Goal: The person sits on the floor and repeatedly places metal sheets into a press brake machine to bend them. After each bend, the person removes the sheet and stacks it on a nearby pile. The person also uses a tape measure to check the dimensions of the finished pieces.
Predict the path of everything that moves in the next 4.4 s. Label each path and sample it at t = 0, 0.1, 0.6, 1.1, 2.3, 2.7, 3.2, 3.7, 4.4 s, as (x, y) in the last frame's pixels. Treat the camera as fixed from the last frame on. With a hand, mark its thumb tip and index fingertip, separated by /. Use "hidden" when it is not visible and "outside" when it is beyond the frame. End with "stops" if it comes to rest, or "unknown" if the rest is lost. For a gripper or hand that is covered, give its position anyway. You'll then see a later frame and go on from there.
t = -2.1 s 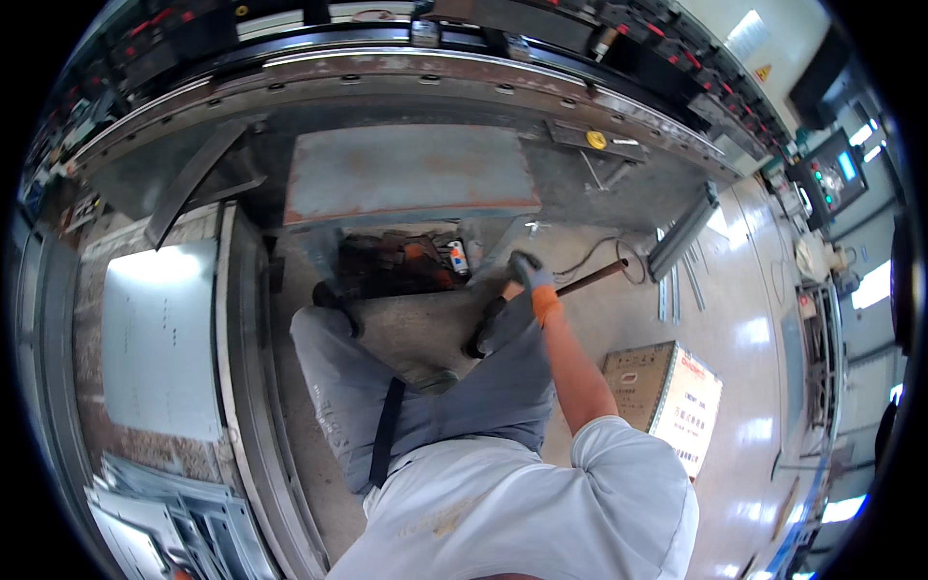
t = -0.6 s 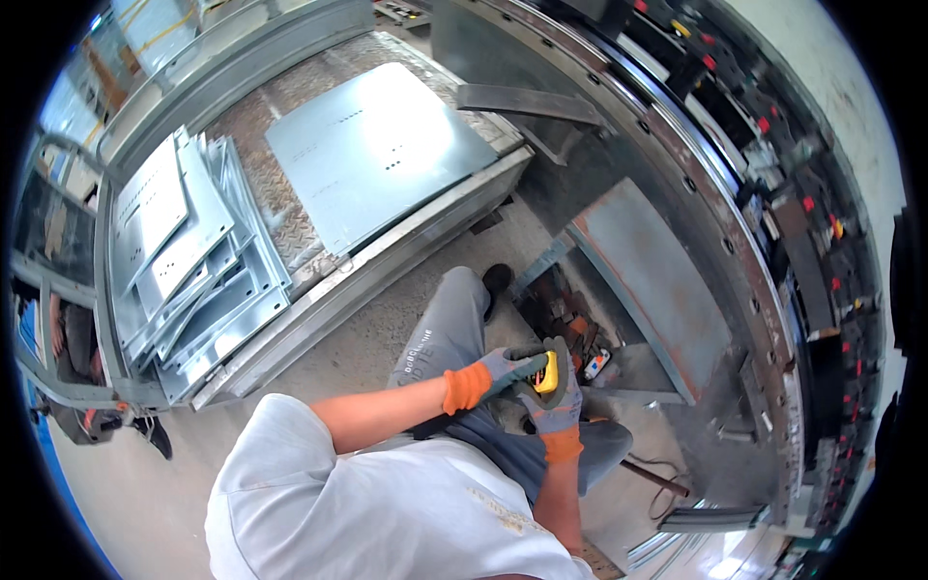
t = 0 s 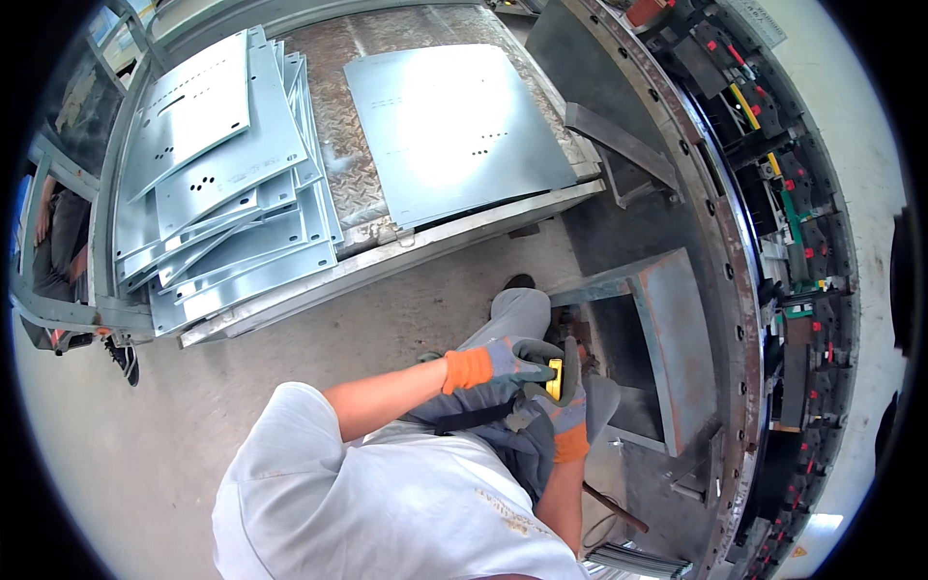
yellow tape measure: (554, 378) (540, 382) (545, 393) (556, 466) (462, 321) (448, 320) (428, 305) (428, 309) (429, 314)
left hand: (548, 371)/(556, 356) (537, 361)/(541, 353) (427, 136)/(425, 146) (359, 30)/(344, 40) unknown
right hand: (527, 395)/(558, 363) (518, 397)/(548, 369) (540, 401)/(537, 383) (550, 447)/(541, 443) (450, 290)/(445, 291) (435, 289)/(431, 291) (413, 273)/(410, 275) (413, 280)/(408, 287) (418, 285)/(411, 292)

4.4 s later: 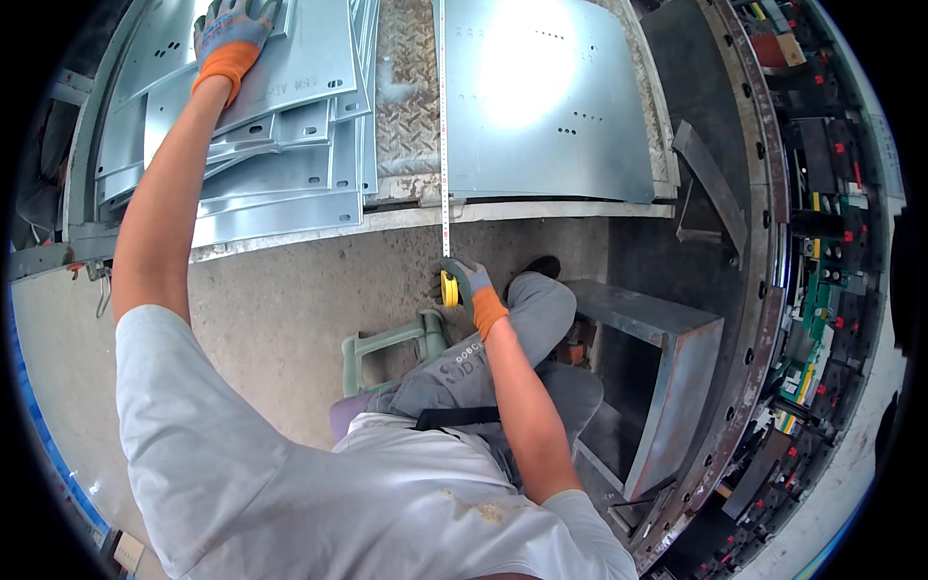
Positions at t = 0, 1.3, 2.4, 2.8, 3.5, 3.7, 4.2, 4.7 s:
yellow tape measure: (450, 289) (445, 291) (447, 291) (447, 289) (492, 280) (519, 282) (551, 362) (524, 344)
right hand: (449, 259)/(439, 265) (445, 260)/(434, 268) (442, 263)/(431, 265) (443, 261)/(431, 264) (491, 252)/(477, 253) (524, 251)/(509, 251) (556, 332)/(539, 333) (526, 313)/(516, 312)

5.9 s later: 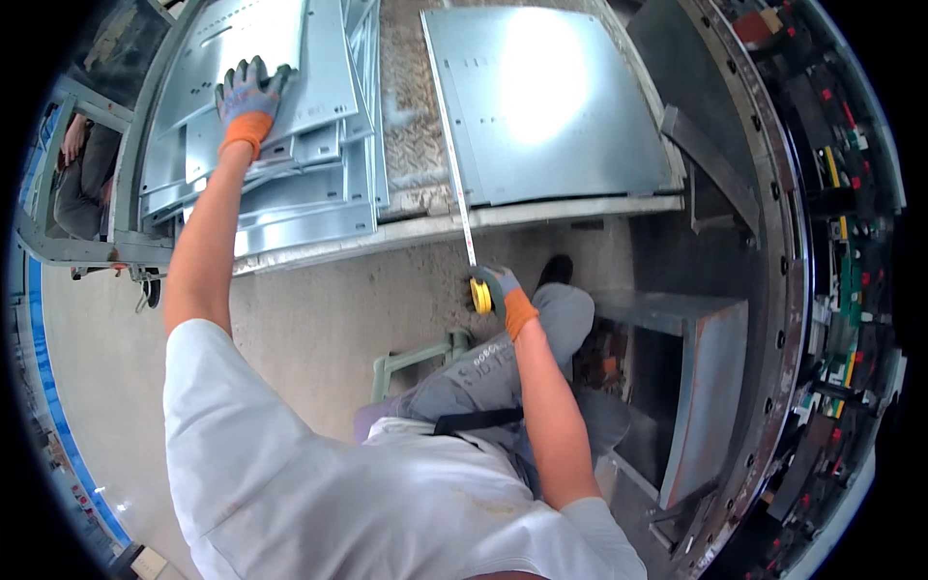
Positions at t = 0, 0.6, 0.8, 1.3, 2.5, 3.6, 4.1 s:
yellow tape measure: (480, 296) (473, 297) (473, 297) (472, 298) (529, 301) (658, 473) (698, 480)
right hand: (475, 267)/(466, 272) (469, 271)/(459, 280) (467, 271)/(457, 281) (466, 271)/(457, 281) (530, 270)/(522, 266) (676, 458)/(679, 453) (696, 458)/(710, 466)

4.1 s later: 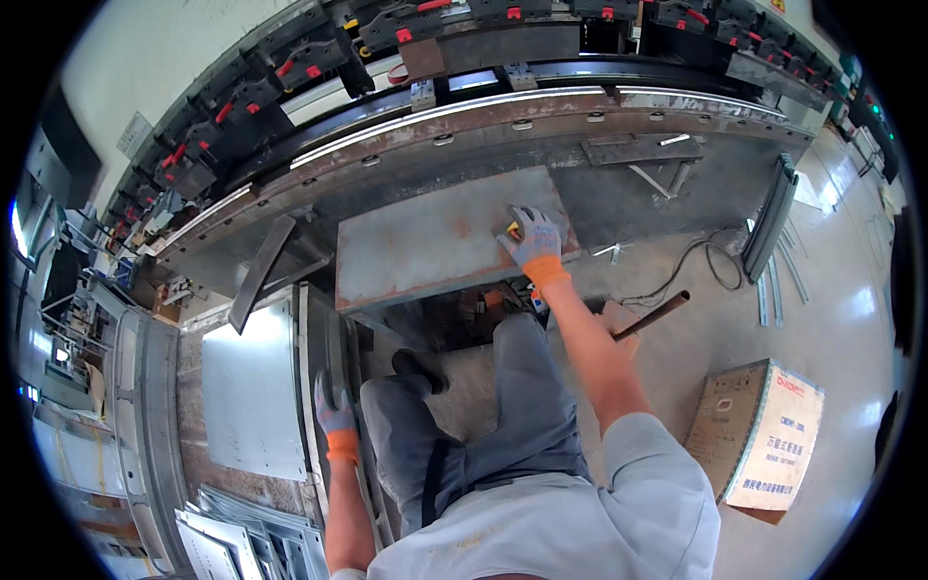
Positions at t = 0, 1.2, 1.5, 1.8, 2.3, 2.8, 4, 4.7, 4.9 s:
yellow tape measure: (516, 231) (640, 149) stops
left hand: (342, 390)/(323, 373) (411, 258)/(390, 242) (412, 257)/(392, 242) (411, 259)/(389, 243) (415, 260)/(392, 244) (415, 257)/(392, 244) (416, 257)/(393, 242) (413, 236)/(384, 221) (432, 128)/(390, 115)
right hand: (498, 236)/(514, 204) (627, 156)/(646, 135) (604, 185)/(623, 165) (534, 223)/(548, 195) (534, 224)/(547, 201) (536, 223)/(548, 200) (536, 223)/(549, 200) (503, 133)/(516, 102) (442, 21)/outside

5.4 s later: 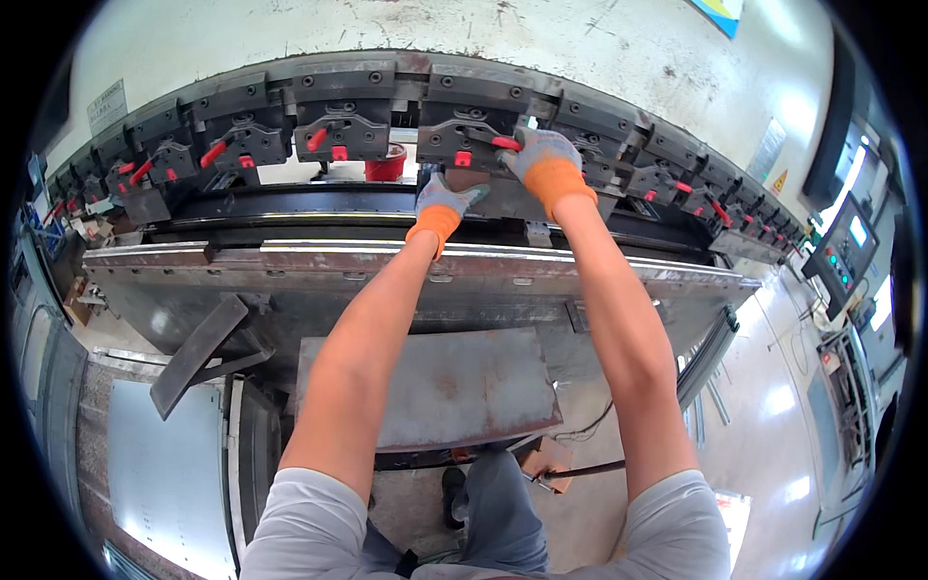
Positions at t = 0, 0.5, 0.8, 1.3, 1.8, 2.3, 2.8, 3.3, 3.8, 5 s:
narrow rusty punch segment: (465, 184) (439, 183) (359, 194) (282, 345) (396, 390) (414, 404) (407, 398) (399, 391) (389, 384) (389, 384)
wide dark steel punch segment: (146, 206) (146, 206) (146, 206) (146, 206) (146, 206) (158, 218) (169, 230) hidden hidden (254, 273)
red clamp lever: (506, 142) (312, 136) stops
red clamp lever: (126, 168) (126, 168) (126, 168) (126, 168) (126, 168) (127, 176) (135, 198) (135, 201) (105, 254) (105, 254)
left hand: (484, 190)/(440, 169) (454, 177)/(432, 167) (366, 189)/(358, 188) (283, 336)/(282, 330) (224, 284)/(222, 276) (146, 167)/(143, 189) (147, 191)/(142, 208) (148, 191)/(146, 203) (115, 251)/(118, 242) (192, 238)/(202, 238)
right hand: (503, 155)/(520, 141) (488, 376)/(503, 354) (480, 398)/(492, 373) (424, 391)/(421, 370) (404, 397)/(404, 377) (421, 411)/(441, 404) (168, 245)/(179, 234) (186, 253)/(194, 248) (182, 276)/(185, 274) (250, 245)/(250, 235)

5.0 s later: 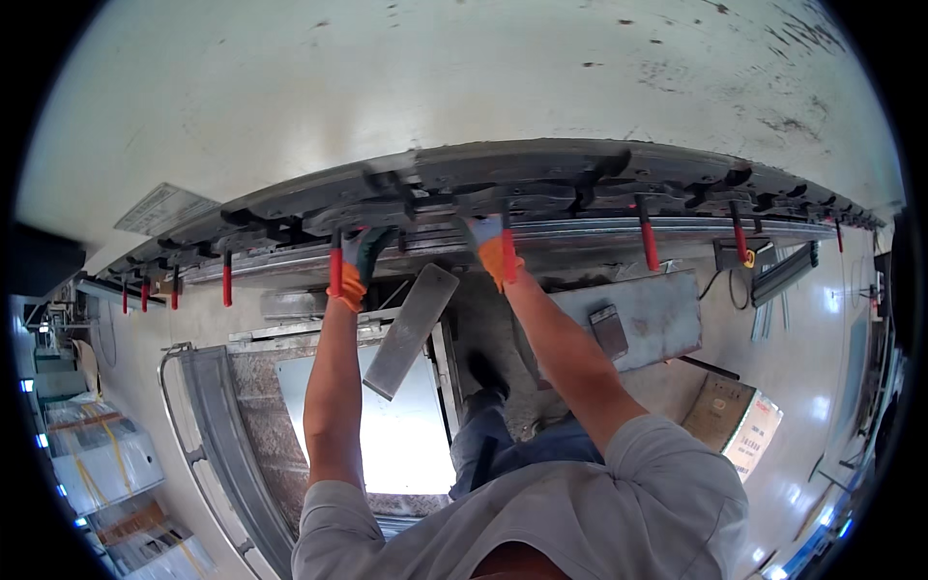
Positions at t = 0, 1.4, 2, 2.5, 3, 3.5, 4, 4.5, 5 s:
narrow rusty punch segment: (609, 332) (609, 332) (609, 332) (601, 324) (520, 311) (454, 237) (452, 218) (459, 212) (449, 212)
wide dark steel punch segment: (429, 222) (591, 211) (547, 197) (512, 196) (512, 196) hidden hidden hidden hidden
red clamp lever: (650, 244) (750, 227) (758, 206) stops
left hand: (371, 237)/(381, 229) (619, 207)/(620, 200) (593, 226)/(588, 215) (559, 348)/(555, 343) (523, 328)/(523, 308) (463, 255)/(462, 241) (458, 235)/(461, 214) (456, 229)/(469, 213) (466, 205)/(476, 200)
right hand: (457, 228)/(449, 215) (751, 235)/(765, 233) (699, 261)/(726, 246) (591, 335)/(609, 315) (559, 337)/(562, 292) (621, 353)/(623, 338) (621, 381)/(623, 371) (616, 381)/(617, 373) (612, 382)/(618, 374)

